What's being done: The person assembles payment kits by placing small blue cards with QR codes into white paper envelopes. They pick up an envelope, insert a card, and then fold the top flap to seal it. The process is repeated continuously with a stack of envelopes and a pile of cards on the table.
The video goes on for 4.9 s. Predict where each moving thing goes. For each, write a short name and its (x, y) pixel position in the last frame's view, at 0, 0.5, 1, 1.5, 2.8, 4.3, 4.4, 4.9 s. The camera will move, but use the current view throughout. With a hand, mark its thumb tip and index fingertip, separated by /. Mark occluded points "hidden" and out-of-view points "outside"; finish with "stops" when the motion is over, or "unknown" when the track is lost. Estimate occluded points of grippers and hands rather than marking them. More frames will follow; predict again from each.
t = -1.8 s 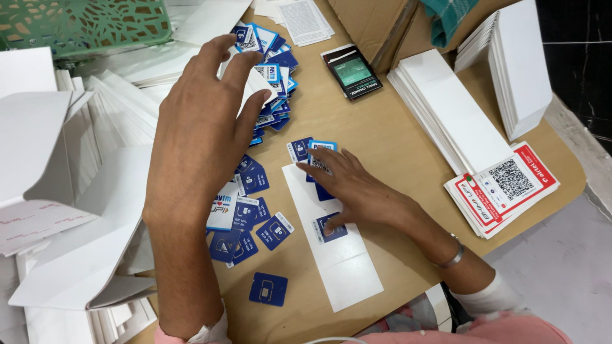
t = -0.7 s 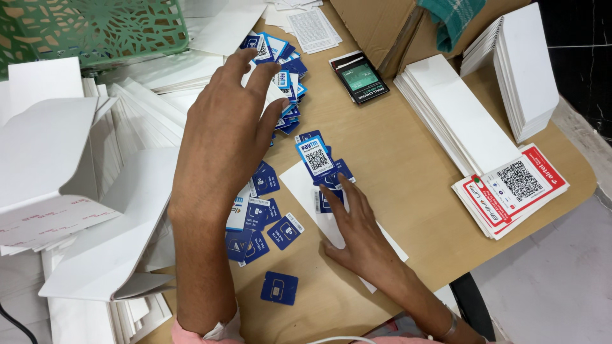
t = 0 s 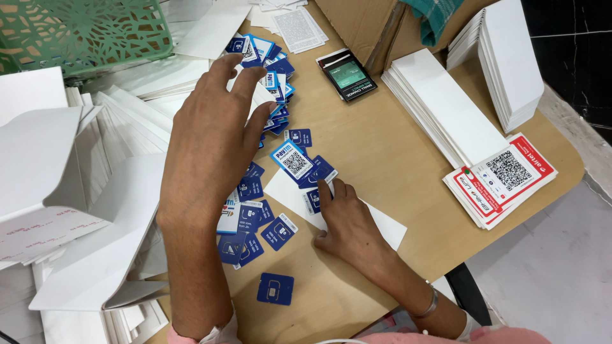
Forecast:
long white envelope: (335, 210) (333, 213) (335, 199) (333, 198) (360, 146) (319, 152) (311, 140) (170, 97)
blue SIM card: (317, 201) (289, 209) stops
blue SIM card: (319, 172) (310, 170) (276, 191) stops
left hand: (270, 105)/(257, 71) (270, 108)/(256, 74) (266, 105)/(252, 70) (274, 115)/(263, 80) (269, 114)/(259, 81) (284, 103)/(268, 77) (290, 90)/(277, 50) (210, 74)/outside
right hand: (321, 239)/(326, 182) (320, 230)/(321, 170) (339, 227)/(350, 175) (338, 230)/(350, 189) (367, 155)/(379, 143) (334, 180)/(332, 155) (325, 171)/(316, 145) (249, 131)/(237, 90)

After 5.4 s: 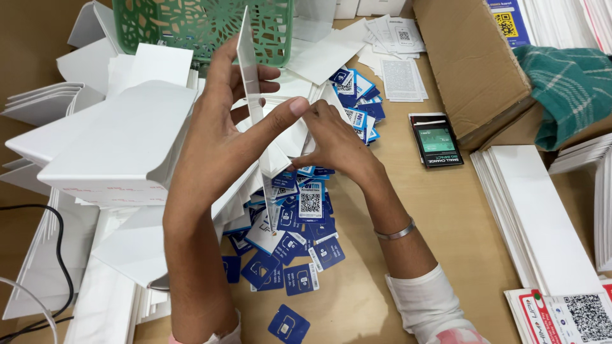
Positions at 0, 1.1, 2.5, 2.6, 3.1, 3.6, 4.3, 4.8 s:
long white envelope: (257, 124) (324, 133) (359, 143) (358, 144) (363, 145) (354, 146) (296, 153) (289, 151)
thin bunch of white envelopes: (287, 129) (370, 97) (370, 134) (367, 134) (371, 131) (360, 132) hidden hidden
left hand: (303, 111)/(250, 36) (375, 166)/(326, 57) (396, 198)/(362, 77) (393, 197)/(356, 73) (390, 201)/(360, 68) (391, 211)/(352, 62) (342, 190)/(312, 77) (336, 188)/(301, 70)
right hand: (295, 168)/(300, 111) (385, 129)/(430, 37) (369, 172)/(384, 76) (366, 174)/(372, 80) (351, 178)/(374, 58) (339, 182)/(358, 56) (324, 143)/(332, 95) (298, 113)/(303, 89)

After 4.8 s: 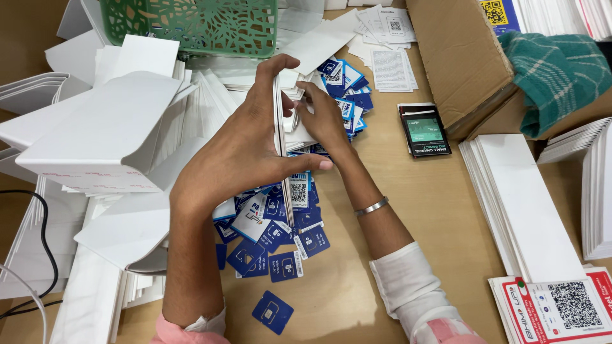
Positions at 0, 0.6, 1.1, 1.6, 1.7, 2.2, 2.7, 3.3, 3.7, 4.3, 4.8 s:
long white envelope: (281, 139) (288, 139) (292, 135) (291, 133) (290, 134) (298, 133) (311, 132) (314, 140) (313, 142) (313, 145) (343, 156)
thick bunch of white envelopes: (244, 75) (255, 71) (260, 76) (330, 84) (327, 83) (339, 69) (345, 69) (350, 73) (355, 84) (381, 74) (423, 161)
black and green leaflet stack: (424, 130) (424, 130) (424, 130) (424, 130) (424, 130) (424, 130) (424, 130) (424, 130) (447, 125) (444, 144) (444, 144)
left hand: (329, 175)/(291, 57) (336, 172)/(295, 53) (340, 172)/(297, 58) (338, 169)/(302, 58) (338, 168)/(302, 56) (345, 168)/(311, 57) (353, 166)/(325, 57) (352, 173)/(326, 62) (352, 173)/(327, 62) (353, 175)/(326, 63) (365, 200)/(366, 91)
right hand: (296, 106)/(301, 82) (299, 80)/(316, 66) (286, 83)/(287, 91) (371, 96)/(383, 95) (375, 99)/(390, 94) (356, 111)/(372, 88) (357, 110)/(372, 54) (355, 119)/(380, 85) (362, 136)/(383, 95) (390, 126)/(402, 55) (418, 204)/(412, 117)

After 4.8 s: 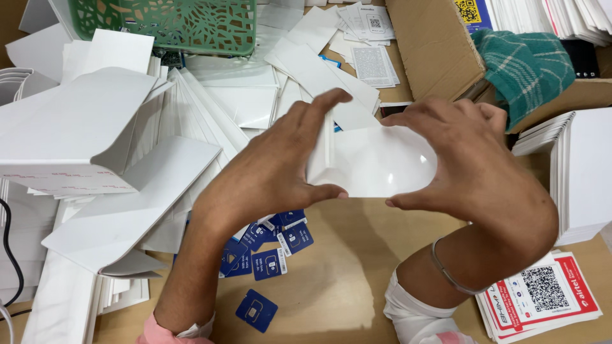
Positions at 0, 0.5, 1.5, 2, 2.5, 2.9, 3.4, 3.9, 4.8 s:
long white envelope: (320, 158) (347, 171) (320, 149) (307, 151) (315, 150) (323, 146) (322, 147) (312, 140) (311, 142)
thick bunch of white envelopes: (378, 162) (370, 173) (359, 123) (338, 122) (339, 127) (341, 128) (331, 133) hidden hidden
left hand: (342, 201)/(342, 93) (351, 223)/(369, 115) (335, 197)/(332, 82) (332, 196)/(316, 62) (331, 215)/(315, 98) (348, 212)/(325, 94) (347, 202)/(324, 82) (346, 187)/(324, 52) (342, 185)/(321, 70)
right hand: (395, 205)/(388, 120) (356, 217)/(376, 131) (342, 163)/(366, 46) (323, 190)/(345, 44) (326, 193)/(345, 48) (330, 196)/(352, 54) (321, 185)/(332, 62) (354, 107)/(369, 41) (365, 134)/(392, 96)

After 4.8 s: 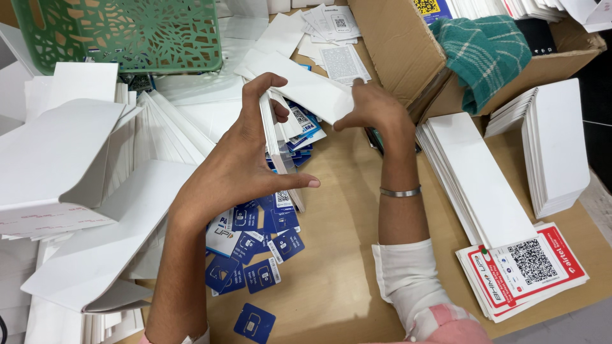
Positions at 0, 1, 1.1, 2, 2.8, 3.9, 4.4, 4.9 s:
long white envelope: (277, 148) (277, 151) (277, 151) (282, 144) (279, 144) (299, 145) (301, 147) (302, 152)
long white envelope: (306, 88) (355, 107) (348, 145) (367, 229) stops
long white envelope: hidden hidden (322, 134) (331, 176) (319, 152) (309, 130) (308, 128) hidden
left hand: (315, 187)/(275, 77) (314, 187)/(272, 75) (315, 186)/(273, 74) (321, 187)/(271, 63) (320, 193)/(267, 65) (341, 203)/(281, 59) (341, 207)/(281, 61) (333, 181)/(308, 89)
right hand: (338, 132)/(360, 91) (338, 94)/(380, 11) (330, 103)/(362, 15) (295, 175)/(283, 59) (314, 186)/(300, 84) (317, 178)/(295, 60) (314, 174)/(298, 59) (326, 148)/(322, 50)

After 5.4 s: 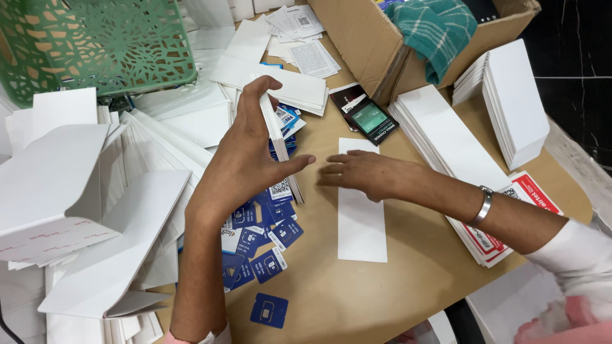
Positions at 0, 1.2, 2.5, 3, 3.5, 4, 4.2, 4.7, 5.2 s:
long white envelope: (277, 143) (264, 156) (263, 160) (263, 157) (262, 157) (261, 157) (261, 158) (255, 156) (256, 155)
long white envelope: (361, 201) (348, 231) (317, 185) (316, 182) (322, 182) (318, 181) (312, 168) (314, 179) (321, 184)
left hand: (311, 163)/(270, 83) (297, 183)/(265, 98) (293, 182)/(263, 99) (298, 181)/(264, 98) (295, 183)/(263, 97) (292, 185)/(261, 97) (294, 185)/(264, 96) (297, 185)/(249, 92) (295, 182)/(252, 90)
right hand: (373, 188)/(316, 182) (362, 261)/(320, 217) (341, 216)/(292, 195) (337, 209)/(288, 193) (344, 209)/(301, 190) (339, 213)/(314, 197) (319, 198)/(315, 188) (333, 88)/(329, 102) (357, 207)/(297, 182)

